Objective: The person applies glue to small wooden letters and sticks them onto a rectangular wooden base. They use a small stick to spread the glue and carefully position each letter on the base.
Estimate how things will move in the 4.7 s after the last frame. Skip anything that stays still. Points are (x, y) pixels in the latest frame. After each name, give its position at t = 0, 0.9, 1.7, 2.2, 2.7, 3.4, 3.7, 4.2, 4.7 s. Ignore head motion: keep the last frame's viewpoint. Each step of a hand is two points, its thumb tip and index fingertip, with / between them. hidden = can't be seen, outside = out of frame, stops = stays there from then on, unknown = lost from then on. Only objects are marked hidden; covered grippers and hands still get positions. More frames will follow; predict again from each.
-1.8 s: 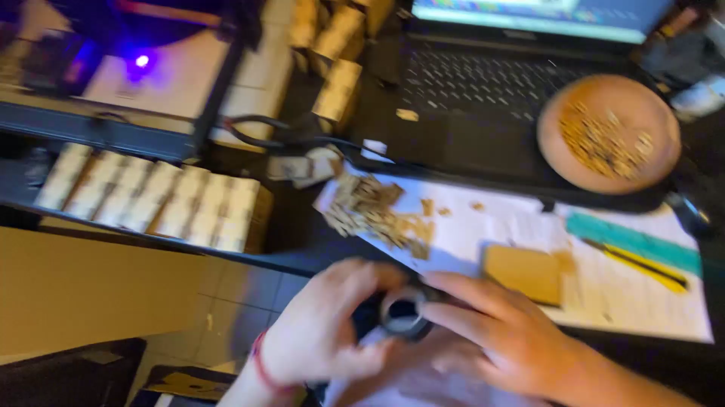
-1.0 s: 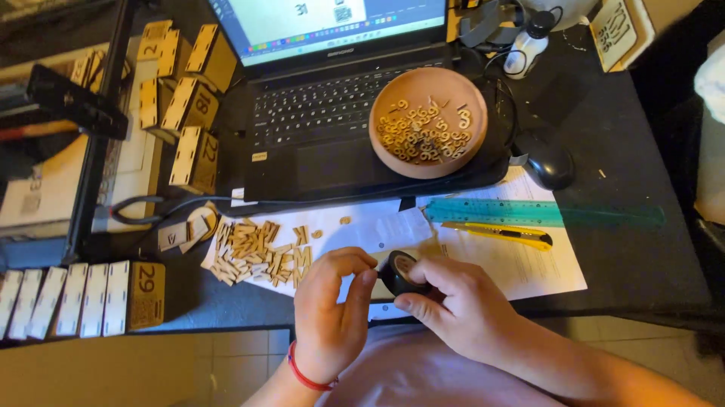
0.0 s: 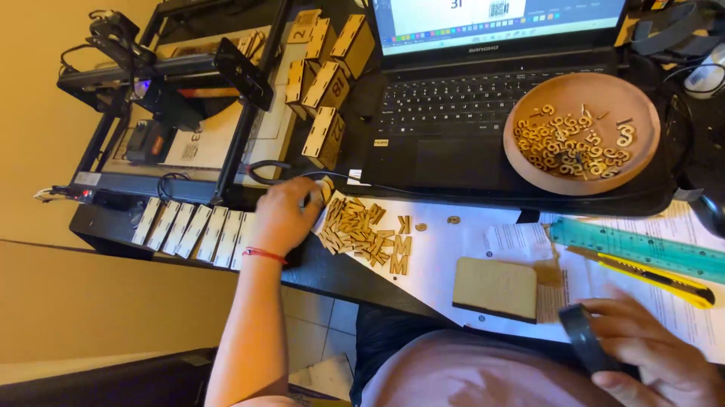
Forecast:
black tape roll: (587, 341) (603, 326) (514, 269) (527, 274) (528, 281) (589, 251) (530, 231) (502, 245) (496, 248)
round wooden disc: (322, 191) (317, 189) (480, 279) (491, 262) (500, 297) (585, 271) (530, 234) (506, 243) (501, 246)
round wooden disc: hidden hidden hidden hidden (493, 254) (312, 189) stops
left hand: (315, 198)/(320, 191) (324, 200)/(312, 177) (480, 298)/(487, 255) (517, 299)/(500, 232) (514, 283)/(497, 230) (343, 199)/(321, 178) (496, 329)/(475, 249) (491, 338)/(477, 259) (489, 330)/(476, 261)
right hand: (600, 379)/(577, 336) (643, 324)/(600, 301) (545, 285)/(517, 234) (518, 288)/(503, 240) (522, 292)/(507, 253) (590, 265)/(583, 223) (529, 225)/(516, 200) (500, 237)/(484, 222) (486, 242)/(474, 225)

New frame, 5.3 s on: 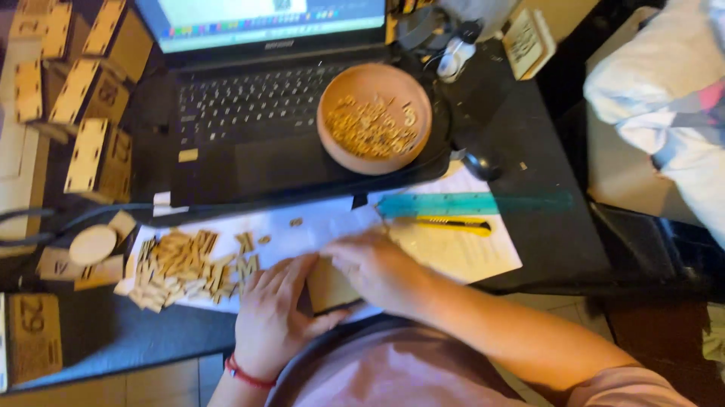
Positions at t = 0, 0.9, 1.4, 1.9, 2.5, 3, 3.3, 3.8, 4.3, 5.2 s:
yellow utility knife: (447, 224) (447, 224) (447, 224) (447, 224) (447, 224) (468, 220) (434, 202) (413, 199) (430, 196) (515, 216)
left hand: (349, 316)/(314, 257) (338, 314)/(313, 258) (345, 310)/(312, 248) (342, 310)/(313, 255) (344, 314)/(316, 257) (346, 314)/(319, 254) (347, 311)/(319, 254) (342, 309)/(312, 254) (341, 310)/(314, 254) (333, 301)/(305, 247)
right hand: (333, 260)/(320, 258) outside unknown

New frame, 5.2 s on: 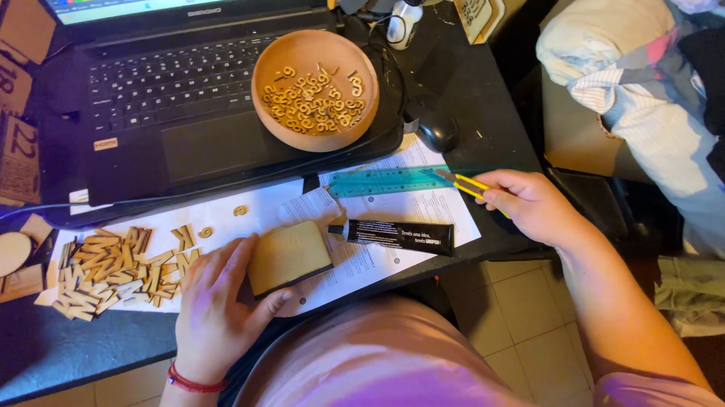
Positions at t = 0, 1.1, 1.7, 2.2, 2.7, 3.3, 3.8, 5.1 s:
black glue tube: (399, 235) (399, 235) (399, 235) (399, 235) (394, 227) (384, 324) (377, 295) (384, 217)
small black glue cap: (335, 230) (335, 230) (335, 230) (335, 230) (341, 223) (333, 262) (326, 298) (282, 204)
yellow utility knife: (476, 188) (458, 220) (458, 220) (445, 195) (460, 204) stops
translucent green ruler: (428, 177) (536, 211) (535, 168) (506, 155) stops
left hand: (289, 292)/(254, 237) (285, 298)/(251, 240) (285, 296)/(253, 240) (292, 303)/(263, 244) (287, 297)/(259, 235) (347, 342)/(326, 331) (329, 314)/(329, 289) (272, 211)/(274, 206)
right hand: (485, 194)/(469, 184) (577, 248)/(546, 211) (548, 209)/(552, 173) (465, 208)/(451, 188) (389, 243)/(370, 209) (379, 347)/(332, 311) (366, 323)/(341, 275) (381, 194)/(379, 182)

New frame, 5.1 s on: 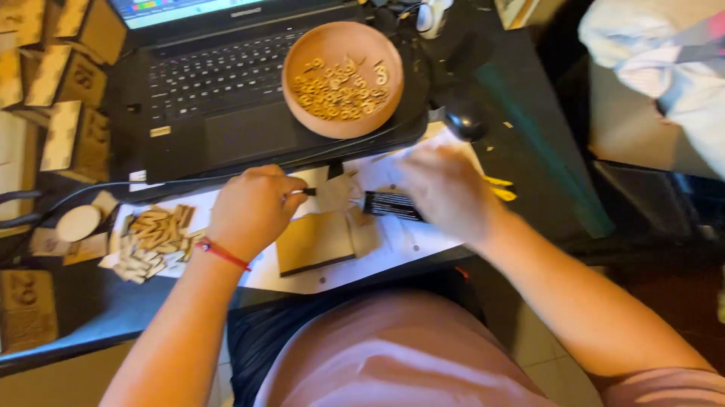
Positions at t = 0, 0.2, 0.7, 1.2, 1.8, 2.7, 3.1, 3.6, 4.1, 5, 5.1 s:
black glue tube: (406, 207) (418, 210) (418, 210) (418, 210) (408, 205) (421, 184) (430, 185) (426, 179) (420, 182) (432, 180) (433, 178)
small black glue cap: (309, 191) (311, 194) (337, 168) (296, 214) (299, 213) hidden hidden hidden hidden hidden hidden
thin wooden stick: (386, 156) (386, 156) (386, 156) (374, 165) (386, 181) (404, 207) (405, 204) (386, 209) (394, 202) (399, 214) (399, 213)
left hand: (299, 197)/(301, 192) (299, 193)/(303, 188) (325, 179)/(327, 171) (274, 209)/(280, 198) (294, 216)/(300, 207) (296, 260)/(281, 219) (288, 259)/(276, 220) (194, 233)/(201, 221) (230, 217)/(221, 204) (209, 207)/(216, 198) (207, 205)/(217, 197)
right hand: (404, 184)/(402, 172) (439, 146)/(429, 137) (425, 156)/(425, 155) (406, 158)/(409, 161) (411, 219)/(400, 191) (408, 202)/(393, 183) (423, 186)/(409, 168) (400, 191)/(396, 178) (400, 191)/(396, 180) (406, 197)/(399, 181) (407, 196)/(400, 181)

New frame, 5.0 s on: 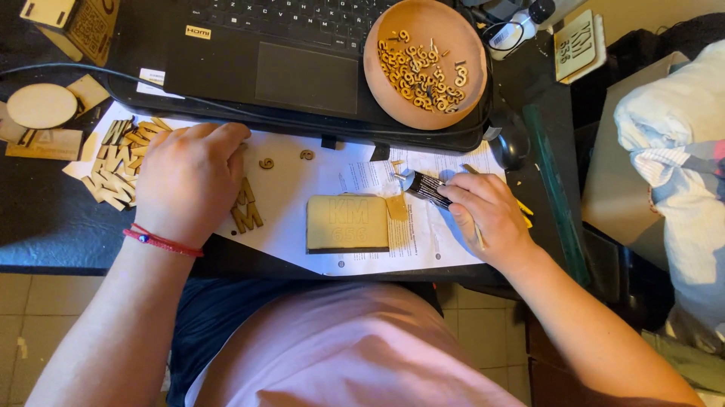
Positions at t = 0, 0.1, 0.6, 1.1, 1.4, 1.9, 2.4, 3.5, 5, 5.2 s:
thin wooden stick: (477, 230) (477, 228) (468, 220) (449, 165) (427, 156) (404, 147) (403, 143) (508, 118) (453, 154) (440, 161)
wooden letter K: (250, 168) (251, 169) (256, 175) (258, 184) (257, 182) (255, 182) (255, 182) (280, 183) (336, 204) (335, 202)
left hand: (233, 147)/(242, 139) (231, 144)/(244, 138) (234, 180)/(262, 162) (258, 200)/(260, 166) (257, 199)/(258, 166) (256, 198)/(257, 164) (255, 197)/(256, 164) (281, 201)/(280, 162) (339, 223)/(339, 182) (338, 221)/(341, 181)
right hand: (453, 208)/(442, 189) (454, 207)/(442, 189) (442, 199)/(432, 189) (420, 169)/(426, 171) (408, 164)/(404, 157) (390, 158)/(393, 161) (387, 158)/(398, 167) (502, 118)/(498, 116) (462, 164)/(459, 142) (453, 169)/(441, 150)

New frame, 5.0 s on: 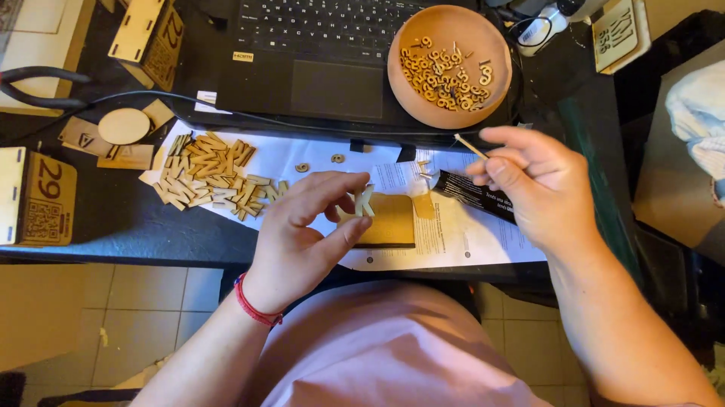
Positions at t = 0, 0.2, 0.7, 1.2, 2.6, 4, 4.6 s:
thin wooden stick: (478, 153) (465, 160) (495, 149) (497, 142) (453, 213) (450, 207) hidden
wooden letter K: (364, 201) (363, 200) (357, 196) (344, 202) (400, 221) (406, 238) (368, 229)
left hand: (367, 219)/(366, 181) (366, 217)/(367, 180) (352, 201)/(360, 192) (342, 208)/(337, 200) (381, 231)/(385, 231) (404, 271)/(392, 228) (364, 258)/(356, 209)
right hand: (488, 162)/(484, 140) (479, 167)/(467, 149) (474, 165)/(464, 163) (499, 165)/(502, 181) (426, 229)/(424, 223) (416, 234)/(418, 239) (614, 86)/(558, 89)

